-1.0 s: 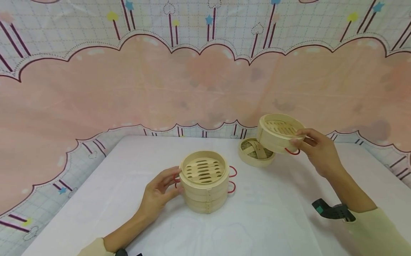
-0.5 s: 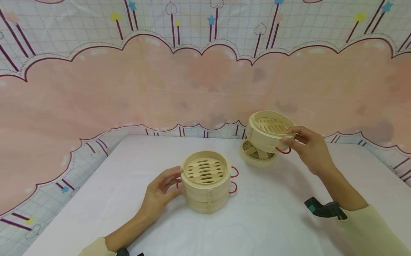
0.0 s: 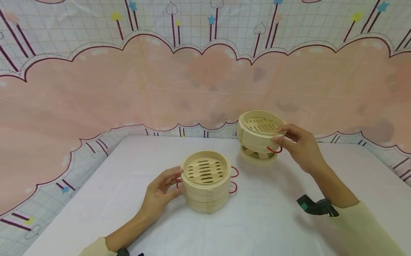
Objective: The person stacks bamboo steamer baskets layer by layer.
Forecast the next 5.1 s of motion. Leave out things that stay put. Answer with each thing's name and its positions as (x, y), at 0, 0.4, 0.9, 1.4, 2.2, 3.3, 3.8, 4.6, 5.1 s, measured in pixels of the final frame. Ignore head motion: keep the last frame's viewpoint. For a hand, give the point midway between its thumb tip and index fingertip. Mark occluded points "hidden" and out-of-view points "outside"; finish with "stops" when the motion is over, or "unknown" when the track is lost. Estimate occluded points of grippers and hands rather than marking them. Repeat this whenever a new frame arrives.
bamboo steamer basket with red handles: (261, 131) (252, 131) (244, 133) (232, 140) (222, 147) (213, 154) (208, 157) (207, 160) (206, 163)
right hand: (269, 134) (262, 135) (255, 138) (245, 145) (234, 150) (226, 157) (224, 161) (223, 163) (222, 165)

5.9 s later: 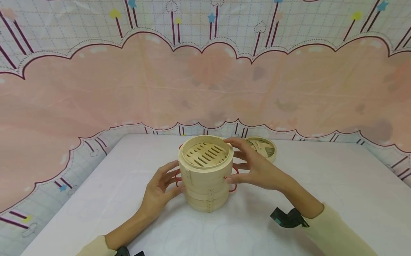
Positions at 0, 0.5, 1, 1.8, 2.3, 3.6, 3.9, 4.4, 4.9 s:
left hand: (176, 175) (176, 174) (176, 175) (176, 171) (175, 169) (170, 170) (170, 170) (172, 167) (175, 166)
right hand: (221, 160) (221, 157) (223, 158) (225, 156) (227, 154) (224, 156) (225, 155) (226, 153) (226, 152)

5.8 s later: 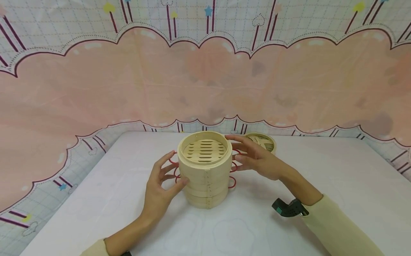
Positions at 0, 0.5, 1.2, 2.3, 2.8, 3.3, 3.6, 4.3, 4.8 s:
right hand: (226, 147) (226, 147) (226, 144) (250, 134) (258, 134) (265, 136) (257, 147) (252, 157) (254, 158)

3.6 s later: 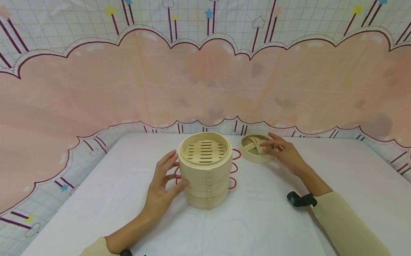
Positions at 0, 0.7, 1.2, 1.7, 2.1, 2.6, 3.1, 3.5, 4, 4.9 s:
woven bamboo steamer lid: (258, 148) (257, 148) (255, 149) (255, 150) (255, 150) (255, 149) (255, 149) (256, 150) (251, 141) (241, 127)
right hand: (258, 147) (253, 157) (254, 158) (255, 159) (254, 159) (256, 157) (254, 159) (256, 159) (256, 149) (252, 137)

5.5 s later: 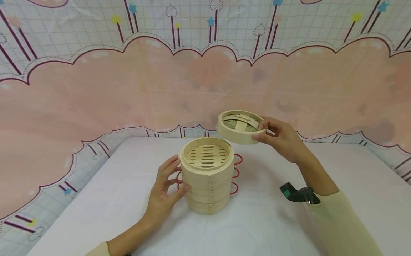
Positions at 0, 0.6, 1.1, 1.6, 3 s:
woven bamboo steamer lid: (241, 127) (227, 130) (218, 137) (211, 143) (208, 147)
right hand: (252, 135) (242, 138) (234, 145) (228, 150) (225, 154)

